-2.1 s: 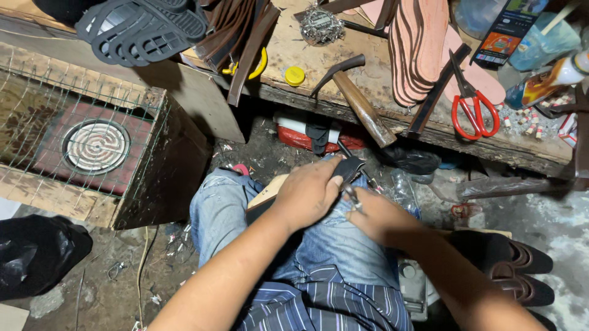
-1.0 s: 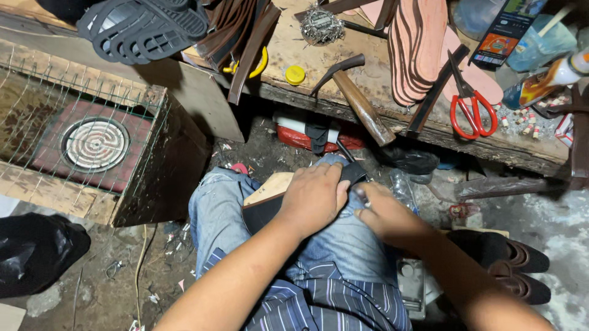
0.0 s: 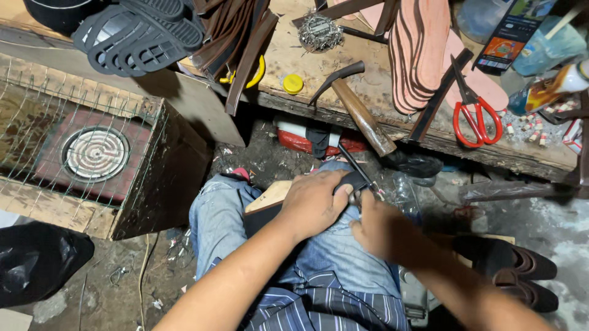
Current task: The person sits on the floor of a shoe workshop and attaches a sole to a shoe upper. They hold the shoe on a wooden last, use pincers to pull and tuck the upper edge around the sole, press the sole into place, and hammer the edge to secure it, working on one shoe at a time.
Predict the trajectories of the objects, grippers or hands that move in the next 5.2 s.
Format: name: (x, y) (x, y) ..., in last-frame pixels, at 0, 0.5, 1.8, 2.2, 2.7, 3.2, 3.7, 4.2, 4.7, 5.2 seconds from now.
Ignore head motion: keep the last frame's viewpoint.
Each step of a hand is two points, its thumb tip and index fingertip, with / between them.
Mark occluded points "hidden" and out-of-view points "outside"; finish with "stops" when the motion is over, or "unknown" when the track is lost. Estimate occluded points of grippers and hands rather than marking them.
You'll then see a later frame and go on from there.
black shoe on wooden last: (290, 200) (294, 209) (292, 217) (292, 213) (291, 213) (295, 218) (297, 212) (299, 214) (302, 217) (307, 210)
metal pincers with gray handles: (361, 202) (371, 218) (367, 218) (365, 210) (364, 219) (374, 222) (364, 217) (367, 221) (370, 221) (363, 218)
left hand: (347, 192)/(344, 177) (353, 213)/(348, 191) (354, 212)/(347, 198) (355, 201)/(345, 196) (356, 211)/(351, 197) (360, 218)/(352, 204) (356, 206)/(353, 198) (363, 216)/(363, 201) (357, 215)/(359, 200) (362, 206)/(364, 194)
right hand: (356, 225)/(364, 204) (378, 238)/(381, 226) (373, 238)/(378, 228) (366, 228)/(370, 216) (374, 238)/(374, 232) (378, 237)/(380, 228) (368, 234)/(368, 219) (373, 241)/(375, 233) (371, 240)/(368, 224) (347, 244)/(359, 246)

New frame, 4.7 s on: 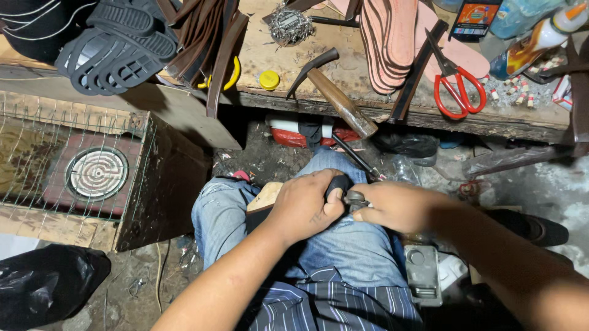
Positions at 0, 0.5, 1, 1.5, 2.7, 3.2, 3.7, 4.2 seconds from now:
black shoe on wooden last: (285, 202) (289, 195) (291, 195) (301, 194) (288, 204) (287, 205) (291, 212) (271, 212)
metal pincers with gray handles: (361, 201) (353, 200) (365, 276) stops
wooden-handled hammer: (337, 95) (337, 95) (337, 95) (342, 88) (437, 75) (367, 139) (323, 178) (387, 171)
left hand: (338, 194)/(340, 179) (341, 185)/(344, 173) (342, 190)/(338, 176) (335, 180)/(333, 176) (251, 122)/(297, 142) (248, 124)/(293, 147) (244, 126)/(295, 144) (273, 169)/(276, 157)
right hand: (359, 218)/(356, 203) (336, 225)/(349, 226) (354, 243)/(362, 229) (348, 116)/(356, 94) (376, 168)/(377, 148) (343, 186)/(350, 173) (335, 208)/(342, 199) (373, 210)/(373, 197)

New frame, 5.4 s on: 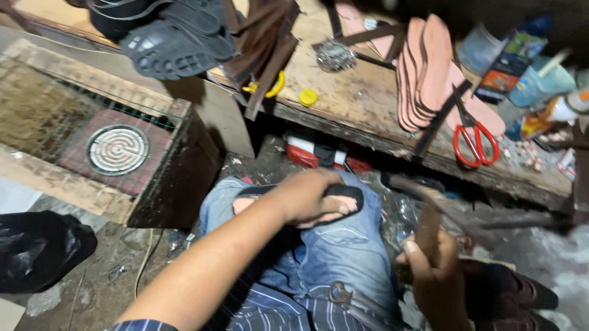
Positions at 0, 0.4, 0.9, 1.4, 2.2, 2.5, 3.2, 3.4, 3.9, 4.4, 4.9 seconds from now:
black shoe on wooden last: (299, 204) (328, 202) (325, 201) (325, 202) (281, 203) (244, 182) (243, 193) (246, 195) (273, 241) (278, 243) (276, 255)
wooden-handled hammer: (429, 225) (540, 263) (400, 231) (474, 252) (374, 212) (381, 134) (373, 120) stops
left hand: (346, 213)/(336, 188) (334, 212)/(337, 180) (336, 207)/(338, 185) (336, 207)/(340, 191) (274, 213)/(271, 175) (241, 190)/(229, 158) (244, 201)/(219, 166) (245, 202)/(223, 165) (221, 230)/(268, 198) (272, 251)/(281, 221) (278, 245)/(273, 224)
right hand: (411, 247)/(416, 238) (414, 253)/(419, 255) (420, 264)/(420, 249) (404, 262)/(422, 250) (393, 242)/(397, 211) (384, 164)/(392, 128) (271, 200)/(274, 189) (283, 195)/(279, 193) (327, 188)/(315, 166) (299, 212)/(288, 180) (295, 224)/(284, 199)

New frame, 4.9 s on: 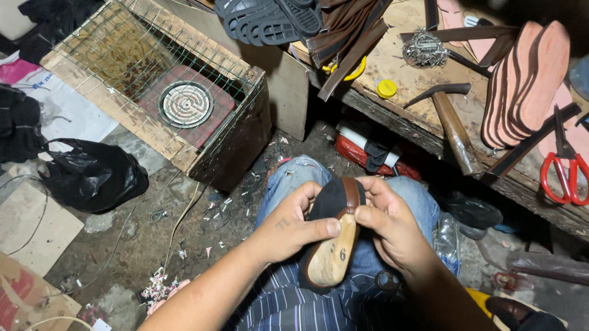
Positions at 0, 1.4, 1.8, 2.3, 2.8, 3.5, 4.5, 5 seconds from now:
black shoe on wooden last: (331, 234) (294, 211) (307, 224) (317, 222) (318, 220) (328, 232) (340, 223) (367, 276)
metal pincers with gray handles: (390, 284) (390, 284) (390, 284) (390, 284) (390, 284) (390, 284) (416, 309) (410, 327)
left hand: (338, 226)/(333, 205) (294, 171)/(285, 135) (300, 193)/(298, 152) (312, 188)/(314, 155) (308, 178)/(316, 160) (342, 228)/(324, 166) (344, 241)/(335, 172) (377, 286)/(367, 234)
right hand: (359, 209)/(349, 183) (321, 236)/(314, 210) (334, 237)/(327, 226) (326, 166)/(323, 163) (320, 163)/(319, 162) (331, 203)/(331, 184) (423, 327)/(392, 311) outside/(385, 296)

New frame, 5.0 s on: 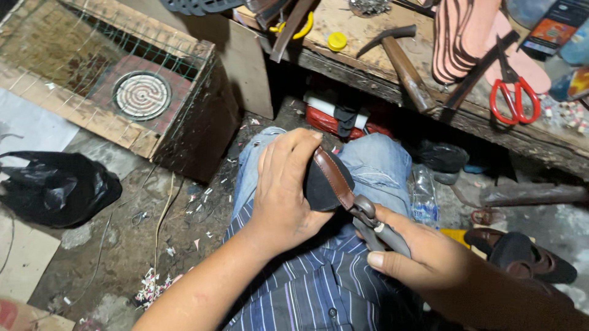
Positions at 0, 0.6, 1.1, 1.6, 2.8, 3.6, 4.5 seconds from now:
black shoe on wooden last: (327, 182) (307, 111) (285, 95) (301, 111) (330, 149) (339, 145) (357, 153)
metal pincers with gray handles: (379, 232) (350, 145) (322, 124) (359, 156) (395, 192) (372, 214) (372, 214)
left hand: (341, 195)/(317, 135) (318, 129)/(300, 57) (293, 79)/(271, 25) (308, 125)/(301, 61) (381, 152)/(385, 138) (391, 149)/(391, 116) (353, 159)/(383, 118)
right hand: (375, 262)/(356, 214) (343, 163)/(352, 144) (318, 130)/(312, 125) (350, 161)/(337, 150) (389, 189)/(378, 180) (388, 164)/(390, 166) (383, 175)/(398, 129)

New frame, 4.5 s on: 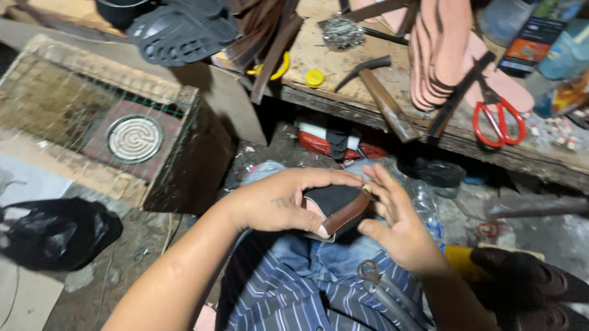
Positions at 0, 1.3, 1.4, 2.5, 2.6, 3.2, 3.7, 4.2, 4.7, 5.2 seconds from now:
black shoe on wooden last: (333, 211) (310, 269) (312, 275) (286, 228) (289, 225) (323, 237) (293, 228) (299, 237) (302, 301) (281, 252)
left hand: (324, 229)/(353, 180) (303, 308)/(307, 251) (302, 312)/(306, 254) (281, 220)/(296, 206) (283, 221)/(298, 205) (343, 258)/(302, 227) (292, 214)/(296, 188) (291, 235)/(306, 212) (293, 323)/(309, 288) (272, 236)/(293, 230)
right hand: (364, 227)/(376, 179) (338, 289)/(332, 229) (336, 295)/(330, 231) (324, 169)/(308, 162) (324, 180)/(310, 171) (340, 187)/(343, 212) (329, 206)/(322, 195) (325, 225)/(313, 189) outside/(300, 270) (305, 252)/(290, 213)

